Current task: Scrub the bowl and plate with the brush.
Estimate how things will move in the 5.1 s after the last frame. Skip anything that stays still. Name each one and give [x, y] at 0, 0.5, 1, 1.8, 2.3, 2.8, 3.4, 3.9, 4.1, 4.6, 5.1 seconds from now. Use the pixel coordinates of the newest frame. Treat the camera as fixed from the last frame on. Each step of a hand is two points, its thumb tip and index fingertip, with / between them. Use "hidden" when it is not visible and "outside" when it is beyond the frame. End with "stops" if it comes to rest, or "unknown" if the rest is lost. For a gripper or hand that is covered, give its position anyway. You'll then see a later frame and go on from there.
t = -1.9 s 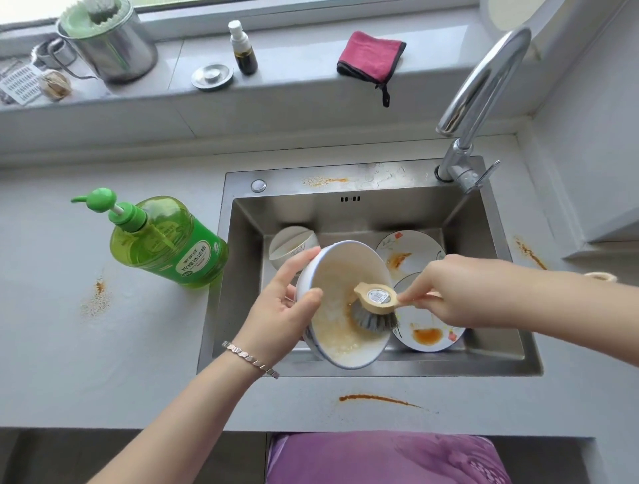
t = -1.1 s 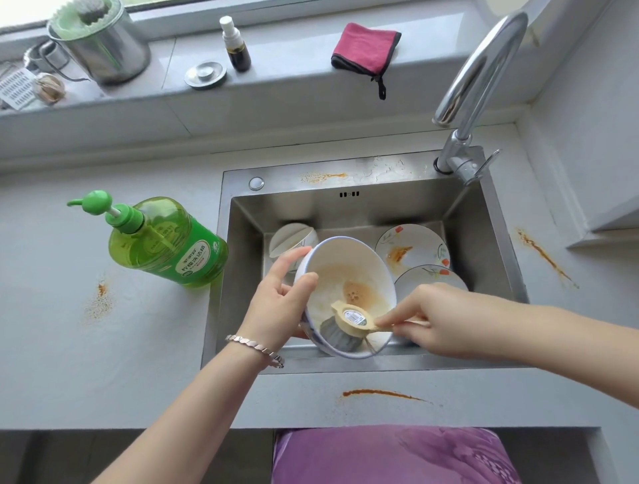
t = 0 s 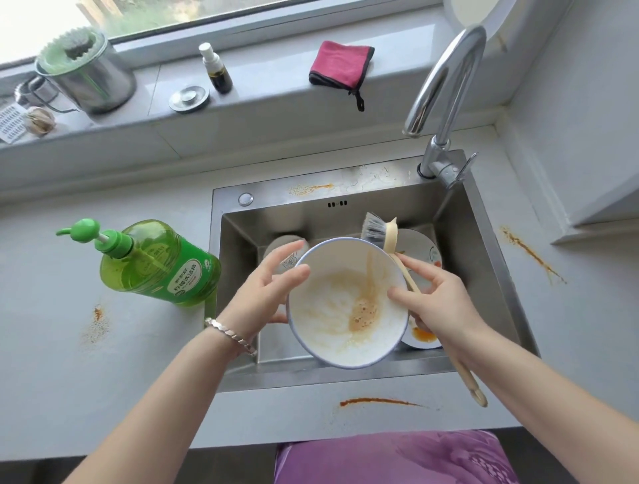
white bowl with blue rim: [347, 302] [316, 266] [327, 299] [328, 314] [332, 307] [328, 293] [336, 295] [334, 301] [332, 286] [335, 317] [314, 308]
long-handled dish brush: [389, 239] [379, 241] [323, 321] [342, 338] [362, 285] [361, 291] [335, 265] [346, 278] [313, 276] [323, 332] [339, 305]
left hand: [312, 271]/[313, 240] [316, 302]/[257, 261] [302, 286]/[303, 243] [299, 287]/[306, 261] [292, 275]/[304, 260] [300, 279]/[298, 251] [314, 305]/[299, 264] [304, 302]/[296, 265] [298, 293]/[289, 256] [300, 295]/[304, 272] [272, 292]/[272, 275]
right hand: [391, 290]/[391, 248] [360, 277]/[369, 250] [349, 327]/[324, 321] [372, 335]/[340, 335] [428, 306]/[382, 295] [385, 310]/[359, 292] [343, 290]/[330, 267] [353, 287]/[359, 287] [328, 303]/[309, 282] [352, 349]/[314, 341] [374, 315]/[346, 303]

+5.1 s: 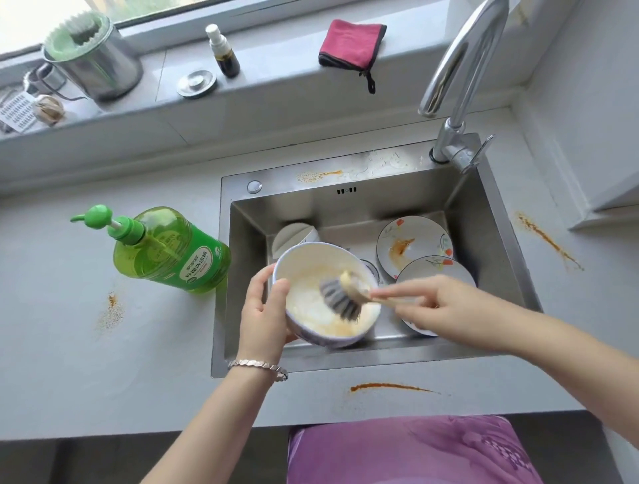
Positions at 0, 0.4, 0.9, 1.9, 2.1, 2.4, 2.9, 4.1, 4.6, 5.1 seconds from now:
white bowl with blue rim: [326, 293] [349, 293] [359, 293] [329, 301] [337, 301] [330, 291] [314, 264] [314, 279] [294, 225] [292, 227]
long-handled dish brush: [351, 290] [404, 246] [411, 247] [356, 292] [373, 253] [367, 254] [341, 254] [361, 237] [361, 262] [339, 256]
left hand: [284, 278]/[284, 261] [309, 284]/[301, 262] [375, 347]/[373, 345] [340, 309]/[337, 265] [344, 314]/[337, 267] [331, 293]/[325, 252] [301, 249]/[300, 221] [314, 294]/[305, 249] [283, 230]/[262, 210] [288, 224]/[261, 218]
right hand: [387, 301]/[359, 288] [389, 291]/[399, 251] [401, 289]/[409, 251] [393, 316]/[357, 300] [402, 278]/[372, 264] [394, 285]/[364, 259] [380, 304]/[343, 265] [397, 257]/[368, 233] [375, 290]/[362, 263] [348, 298]/[334, 266]

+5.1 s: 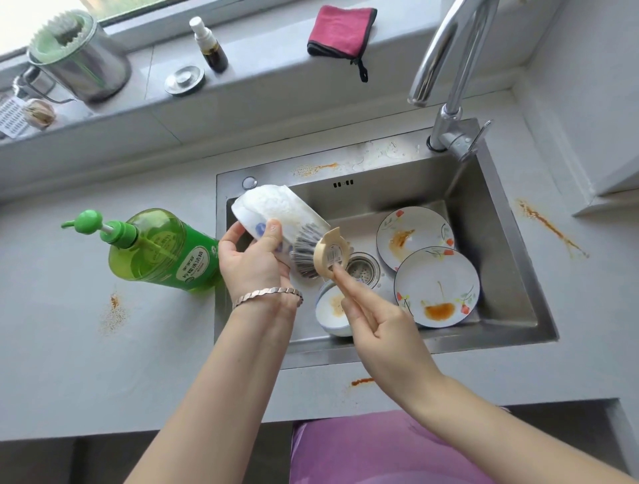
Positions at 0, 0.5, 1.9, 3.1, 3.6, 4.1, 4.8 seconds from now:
white bowl with blue rim: [282, 226] [296, 253] [304, 275] [285, 296] stops
long-handled dish brush: [329, 254] [365, 251] [387, 271] [371, 294] [396, 292] [483, 264] [505, 219]
floral plate with blue rim: [436, 286] [436, 286] [436, 286] [436, 286] [436, 286] [434, 286] [405, 248]
left hand: [278, 222]/[250, 218] [285, 247]/[265, 237] [301, 287]/[290, 262] [300, 321]/[298, 313] [330, 294]/[335, 290] [407, 262]/[416, 253] [367, 268]/[358, 244]
right hand: [340, 296]/[324, 265] [378, 285]/[366, 250] [402, 289]/[389, 272] [380, 314]/[371, 294] [406, 311]/[395, 292] [494, 285]/[483, 264] [520, 245]/[506, 219]

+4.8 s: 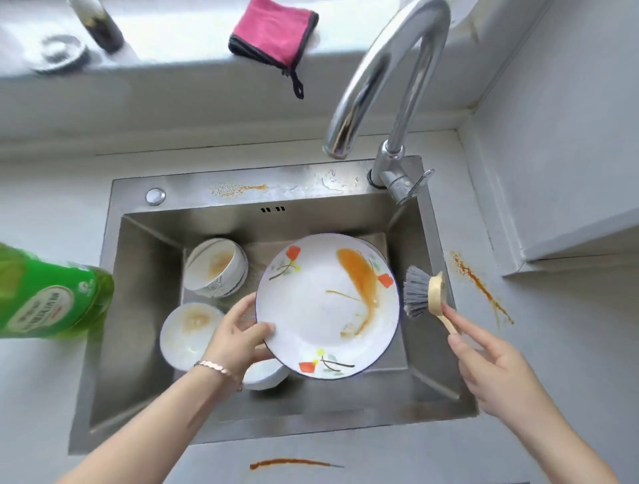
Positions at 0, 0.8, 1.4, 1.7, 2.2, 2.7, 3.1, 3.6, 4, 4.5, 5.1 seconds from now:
long-handled dish brush: [434, 296] [258, 329] [282, 297] [279, 303] [252, 383] [260, 388] [209, 344] [205, 320] [211, 336] [287, 284] [290, 354]
floral plate with blue rim: [327, 305] [265, 352] [287, 381] [281, 382] [243, 339] [239, 347] [265, 366] [268, 373] [265, 374] [257, 375] [242, 363]
left hand: [279, 329]/[273, 295] [198, 407]/[203, 318] [211, 422]/[224, 328] [205, 422]/[221, 328] [175, 399]/[184, 306] [168, 404]/[181, 308] [190, 416]/[211, 320] [195, 413]/[218, 327] [193, 411]/[213, 321] [181, 416]/[200, 320] [174, 411]/[186, 317]
right hand: [447, 330]/[435, 298] [305, 333]/[259, 308] [321, 320]/[274, 294] [318, 321]/[275, 298] [304, 398]/[251, 373] [305, 413]/[251, 394] [261, 374]/[209, 351] [252, 354]/[208, 322] [263, 375]/[213, 344] [327, 304]/[290, 274] [330, 376]/[290, 353]

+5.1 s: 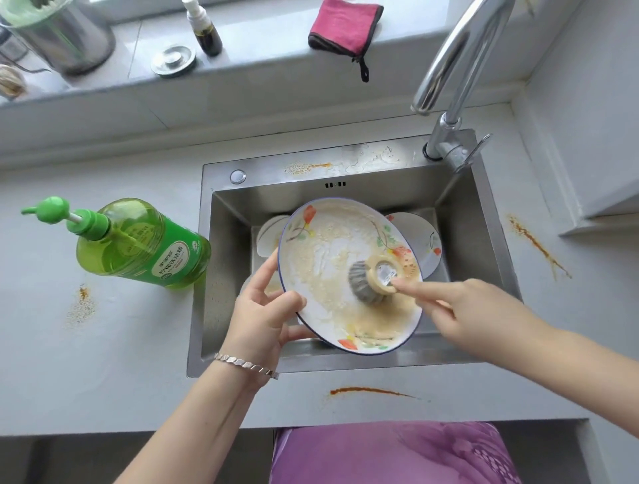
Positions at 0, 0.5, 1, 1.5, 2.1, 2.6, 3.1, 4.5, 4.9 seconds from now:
long-handled dish brush: [381, 275] [325, 277] [334, 298] [421, 228] [436, 255] [446, 239] [462, 220] [364, 214] [392, 224]
floral plate with blue rim: [349, 275] [342, 258] [340, 260] [328, 275] [363, 285] [385, 299] [364, 284] [320, 293] [318, 277]
left hand: [304, 307]/[299, 248] [303, 297]/[292, 235] [294, 294]/[289, 236] [284, 302]/[281, 256] [333, 314]/[306, 272] [355, 323]/[361, 315] [350, 317]/[349, 270] [330, 283]/[300, 216] [323, 272]/[285, 206]
right hand: [415, 291]/[382, 274] [359, 305]/[325, 284] [370, 320]/[333, 306] [440, 257]/[420, 231] [410, 303]/[427, 256] [445, 306]/[433, 245] [453, 254]/[453, 215] [395, 255]/[370, 221] [412, 250]/[394, 226]

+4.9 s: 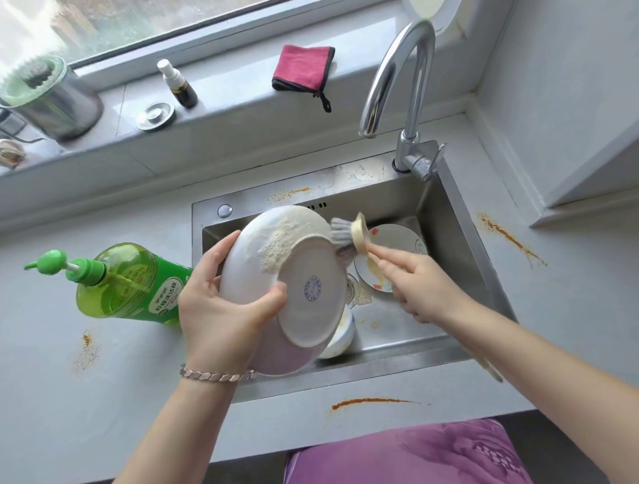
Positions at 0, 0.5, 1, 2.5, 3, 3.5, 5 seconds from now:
long-handled dish brush: [358, 236] [397, 234] [372, 207] [343, 244] [323, 243] [329, 286] [337, 280]
floral plate with blue rim: [286, 290] [320, 258] [350, 316] [301, 319] [299, 328] [251, 254] [254, 259]
left hand: [289, 285]/[250, 232] [312, 278]/[255, 227] [326, 314]/[310, 237] [299, 310]/[271, 254] [296, 317]/[268, 262] [234, 241]/[177, 223] [232, 248]/[175, 242]
right hand: [379, 257]/[362, 237] [365, 269]/[379, 234] [384, 280]/[374, 207] [381, 271]/[354, 249] [360, 262]/[334, 241] [354, 319]/[332, 292] [356, 316]/[337, 285]

